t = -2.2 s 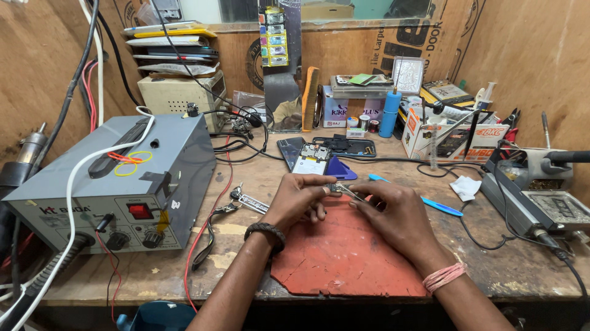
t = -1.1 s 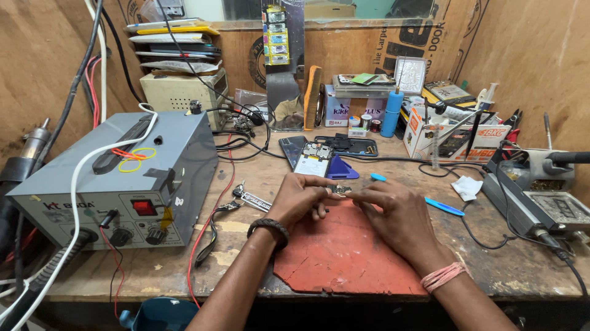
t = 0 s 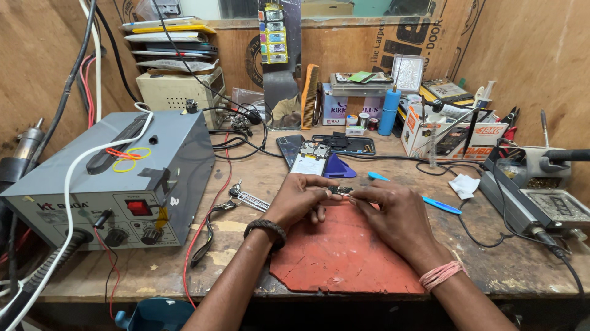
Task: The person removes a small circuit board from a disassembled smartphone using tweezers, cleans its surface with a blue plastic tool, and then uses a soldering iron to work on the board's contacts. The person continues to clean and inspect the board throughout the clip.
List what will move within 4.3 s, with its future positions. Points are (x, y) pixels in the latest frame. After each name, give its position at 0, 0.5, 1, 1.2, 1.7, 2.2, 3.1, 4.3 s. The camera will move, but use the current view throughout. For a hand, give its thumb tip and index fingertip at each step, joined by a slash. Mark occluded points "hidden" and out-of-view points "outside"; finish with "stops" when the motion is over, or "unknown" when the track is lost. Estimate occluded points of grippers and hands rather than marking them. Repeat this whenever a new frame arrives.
small circuit board: (340, 190) (339, 191) (339, 186) (335, 185) (336, 180) (339, 181) (321, 182) (333, 181)
metal tweezers: (360, 200) (359, 199) (362, 196) (363, 193) (364, 192) (364, 194) (362, 191) (359, 185)
left hand: (326, 191)/(335, 187) (328, 194)/(335, 189) (319, 190)/(331, 177) (319, 187)/(333, 178) (324, 174)/(329, 187) (327, 178)/(332, 183) (316, 180)/(327, 171) (328, 180)/(332, 180)
right hand: (357, 202)/(356, 194) (356, 203)/(354, 194) (357, 199)/(356, 189) (358, 198)/(358, 188) (357, 196)/(358, 184) (357, 197)/(355, 185) (356, 193)/(358, 185) (355, 190)/(358, 184)

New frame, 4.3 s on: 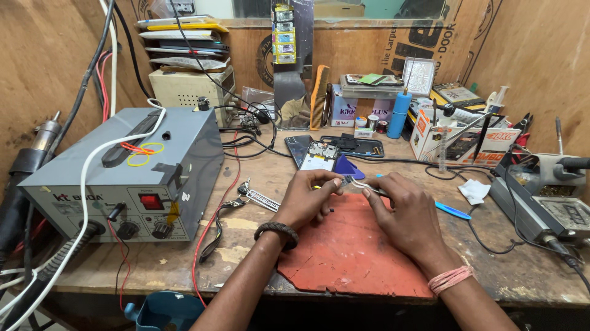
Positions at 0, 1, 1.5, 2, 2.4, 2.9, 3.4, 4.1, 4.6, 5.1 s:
small circuit board: (343, 182) (334, 178) (320, 167) (328, 170) (337, 168) (333, 169) (331, 168) (347, 182) stops
metal tweezers: (370, 188) (383, 183) (389, 188) (381, 192) (390, 199) (390, 199) hidden hidden hidden hidden
blue plastic toothbrush: (431, 201) (431, 201) (431, 201) (431, 201) (419, 194) (421, 182) (397, 189) stops
left hand: (338, 181)/(342, 181) (332, 181)/(335, 175) (312, 168)/(314, 163) (329, 175)/(332, 168) (329, 174)/(333, 171) (329, 175)/(330, 166) (326, 175)/(324, 165) (340, 186)/(342, 181) stops
right hand: (366, 192)/(369, 186) (381, 190)/(384, 180) (393, 198)/(392, 178) (390, 190)/(386, 184) (423, 201)/(428, 192) (418, 190)/(423, 182) (387, 197)/(393, 196) (373, 193)/(387, 203) stops

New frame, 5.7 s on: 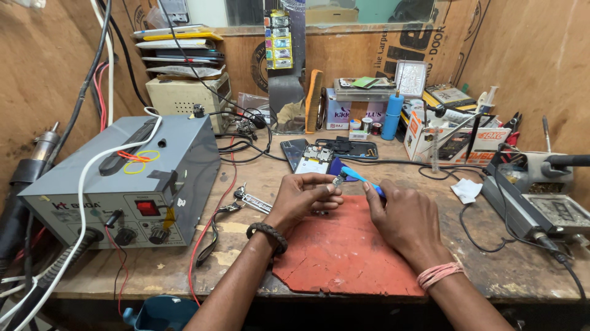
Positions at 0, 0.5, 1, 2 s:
left hand: (330, 185)/(334, 180) (330, 184)/(333, 178) (331, 184)/(334, 178) (321, 185)/(326, 165)

